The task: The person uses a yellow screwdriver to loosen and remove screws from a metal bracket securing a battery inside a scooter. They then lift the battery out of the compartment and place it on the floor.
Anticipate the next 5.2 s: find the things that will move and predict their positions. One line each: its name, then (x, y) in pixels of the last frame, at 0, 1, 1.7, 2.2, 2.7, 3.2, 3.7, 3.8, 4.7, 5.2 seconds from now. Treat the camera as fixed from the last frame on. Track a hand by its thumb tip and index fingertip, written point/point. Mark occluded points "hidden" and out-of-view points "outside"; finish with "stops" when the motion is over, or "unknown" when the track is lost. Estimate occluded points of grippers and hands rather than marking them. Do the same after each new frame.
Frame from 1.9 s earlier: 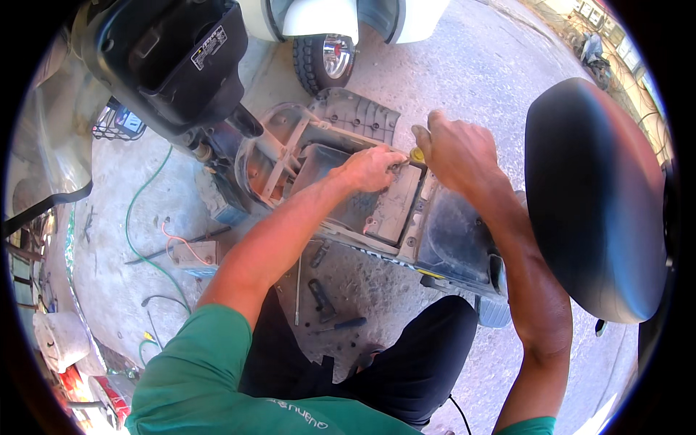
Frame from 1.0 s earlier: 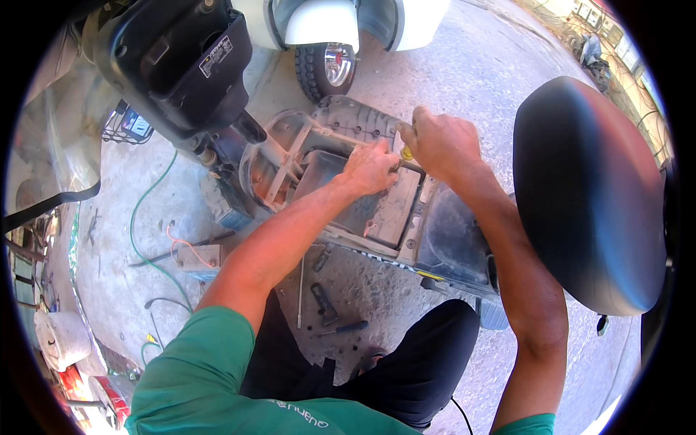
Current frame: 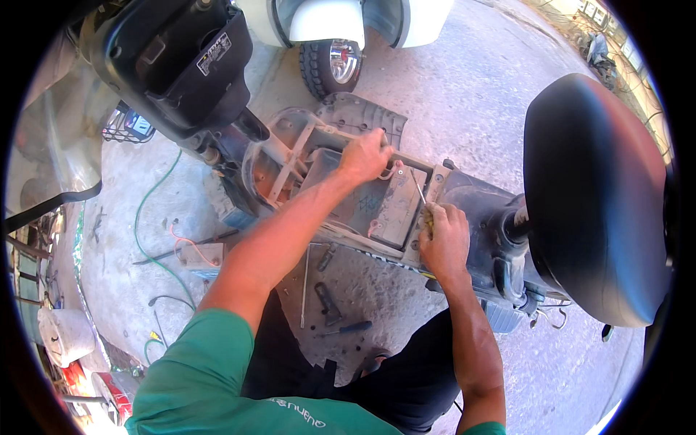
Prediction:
yellow screwdriver: (426, 211) (450, 201) (448, 206) (445, 208) (436, 203) (436, 197) (436, 193) (438, 196) (440, 204) (435, 205)
dusty gray battery: (397, 209) (402, 202) (388, 200) (389, 201) (391, 200) (361, 185) (187, 235) (175, 228) (209, 217) (224, 198)
gray cable with ring terminals: (386, 174) (307, 225) stops
left hand: (390, 151)/(381, 148) (408, 209)/(397, 182) (400, 197)/(383, 165) (391, 198)/(367, 162) (399, 202)/(366, 164) (374, 165)/(336, 116) (193, 216)/(176, 187) (174, 210)/(161, 198) (191, 202)/(187, 209) (218, 202)/(220, 197)
right hand: (429, 227)/(433, 203) (448, 209)/(457, 187) (448, 215)/(454, 194) (444, 218)/(451, 196) (430, 213)/(438, 193) (431, 208)/(440, 189) (436, 206)/(442, 188) (438, 208)/(443, 189) (436, 215)/(444, 198) (435, 217)/(442, 199)

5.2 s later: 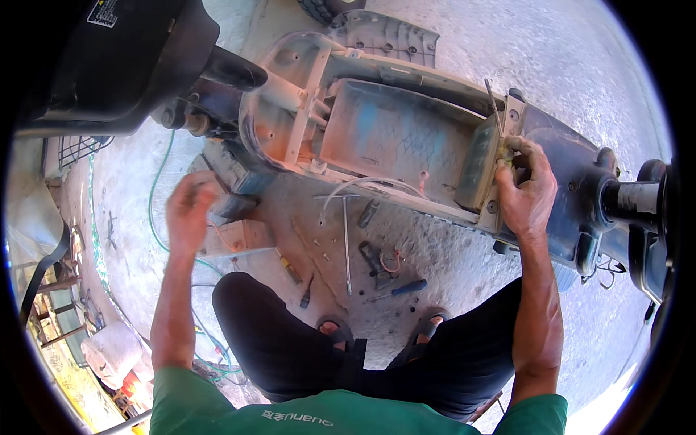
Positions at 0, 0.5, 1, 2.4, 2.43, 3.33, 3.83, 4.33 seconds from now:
gray cable with ring terminals: (372, 179) (400, 183) (415, 176) (443, 199) (443, 199) (356, 162) (356, 162) (453, 203)
left hand: (214, 185)/(216, 176) (396, 182)/(398, 176) (397, 168)/(388, 162) (444, 190)/(430, 186) (444, 188)/(432, 184) (491, 122)/(494, 116) (490, 113)/(486, 111) (452, 203)/(438, 198)

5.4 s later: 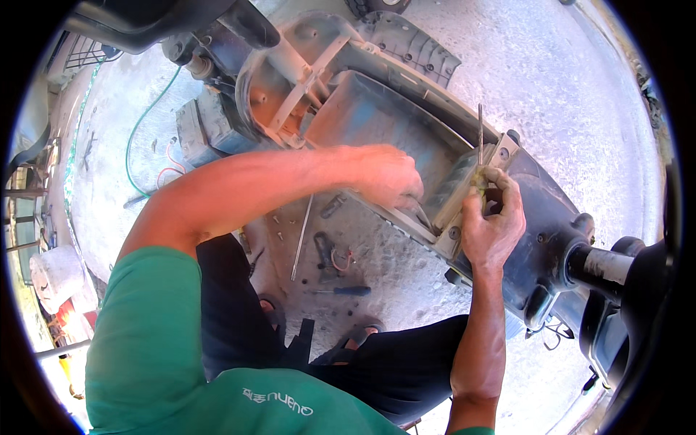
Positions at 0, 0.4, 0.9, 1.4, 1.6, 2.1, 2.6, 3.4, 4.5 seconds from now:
gray cable with ring terminals: (419, 207) (406, 204) (392, 193) (392, 193) (392, 193) (392, 193) (420, 209) (404, 199) (366, 182)
dusty gray battery: (451, 191) (455, 189) (448, 192) (450, 197) (445, 197) (453, 187) (442, 180) stops
left hand: (410, 207)/(398, 196) (398, 202)/(383, 186) (481, 158)/(480, 140) (485, 153)/(482, 142) (483, 161)/(479, 141) (471, 183)/(450, 166) (435, 209)/(418, 200) (393, 199)/(393, 196) (364, 191)/(366, 174)
right hand: (476, 190)/(489, 171) (481, 192)/(494, 173) (474, 189)/(487, 170) (476, 193)/(490, 175) (474, 192)/(488, 174) (476, 193)/(490, 175) (475, 192)/(488, 173) (467, 184)/(482, 163) (462, 188)/(461, 172)

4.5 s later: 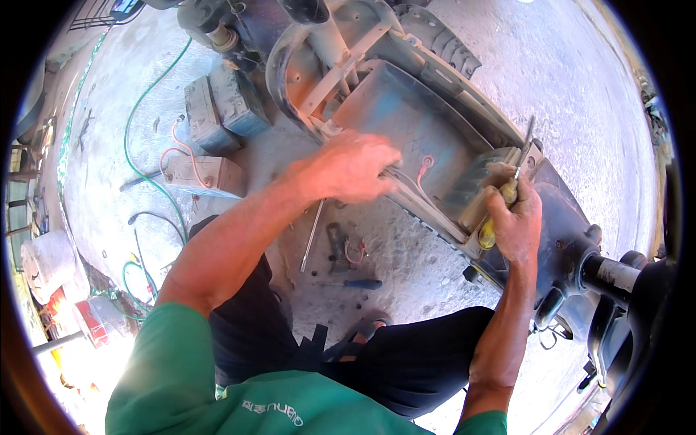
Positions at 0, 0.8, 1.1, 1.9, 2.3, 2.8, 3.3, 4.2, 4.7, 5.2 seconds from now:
yellow screwdriver: (509, 190) (465, 183) (450, 184) (505, 135) (445, 110) (422, 153) (419, 151) (431, 142) (435, 160) (453, 184)
gray cable with ring terminals: (400, 176) (426, 155) (417, 157) (388, 150) stops
left hand: (393, 184)/(394, 167) (421, 146)/(417, 147) (406, 151)/(403, 153) (460, 139)/(451, 125) (425, 128)/(432, 107) (424, 157)/(415, 150) (420, 157)/(405, 153) (421, 152)/(421, 141) (412, 160)/(422, 146) (435, 184)/(441, 171)
right hand: (490, 190)/(490, 173) (441, 191)/(450, 193) (435, 193)/(448, 194) (523, 109)/(495, 111) (505, 122)/(507, 120) (491, 151)/(501, 144) (490, 146)/(498, 143) (493, 138)/(503, 157) (506, 129)/(508, 146) (500, 129)/(506, 149)

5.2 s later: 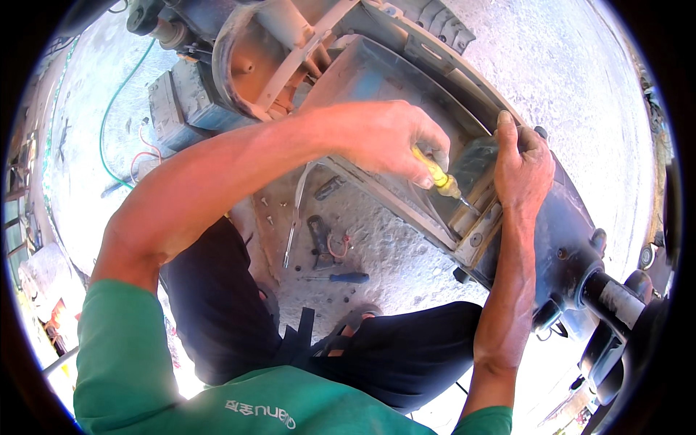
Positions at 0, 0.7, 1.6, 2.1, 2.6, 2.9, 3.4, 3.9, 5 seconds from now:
yellow screwdriver: (444, 183) (423, 158) (420, 218) (402, 290) (418, 222) (413, 248) (406, 287) (402, 249) (541, 99)
left hand: (422, 184)/(429, 166) (403, 161)/(403, 153) (409, 225)/(396, 211) (401, 305)/(385, 310) (414, 231)/(389, 224) (409, 255)/(383, 260) (410, 301)/(400, 304) (397, 253)/(377, 246) (427, 184)/(411, 168)
right hand: (501, 116)/(506, 137) (495, 116)/(501, 139) (490, 118)/(498, 135) (491, 118)/(498, 131) (491, 115)/(498, 128) (492, 115)/(498, 128) (495, 115)/(500, 128) (514, 113)/(507, 121) (565, 68)/(518, 76)

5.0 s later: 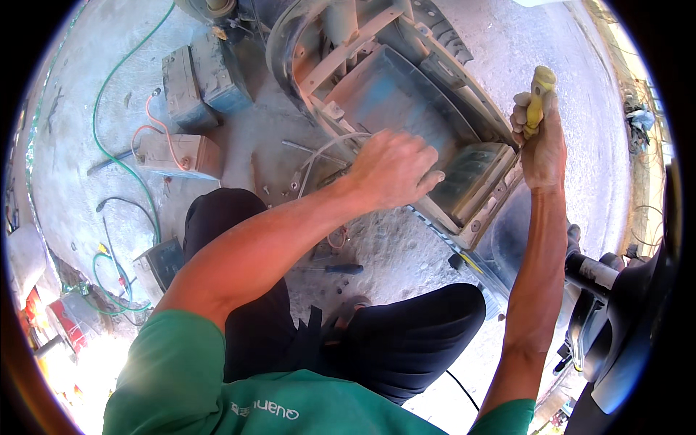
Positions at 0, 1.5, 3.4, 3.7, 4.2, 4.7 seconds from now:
yellow screwdriver: (533, 117) (549, 161) (538, 159) (542, 154) (542, 162) (487, 162)
dusty gray battery: (475, 182) (475, 182) (475, 181) (471, 182) (474, 178) (452, 182)
left hand: (435, 178)/(422, 164) (475, 159)/(463, 140) (499, 157)/(484, 140) (502, 161)/(487, 141) (496, 160)/(483, 135) (485, 170)/(491, 154)
right hand: (555, 96)/(516, 98) (564, 132)/(555, 137) (558, 131)/(540, 131) (560, 127)/(544, 128) (555, 134)/(536, 133) (482, 140)/(470, 153)

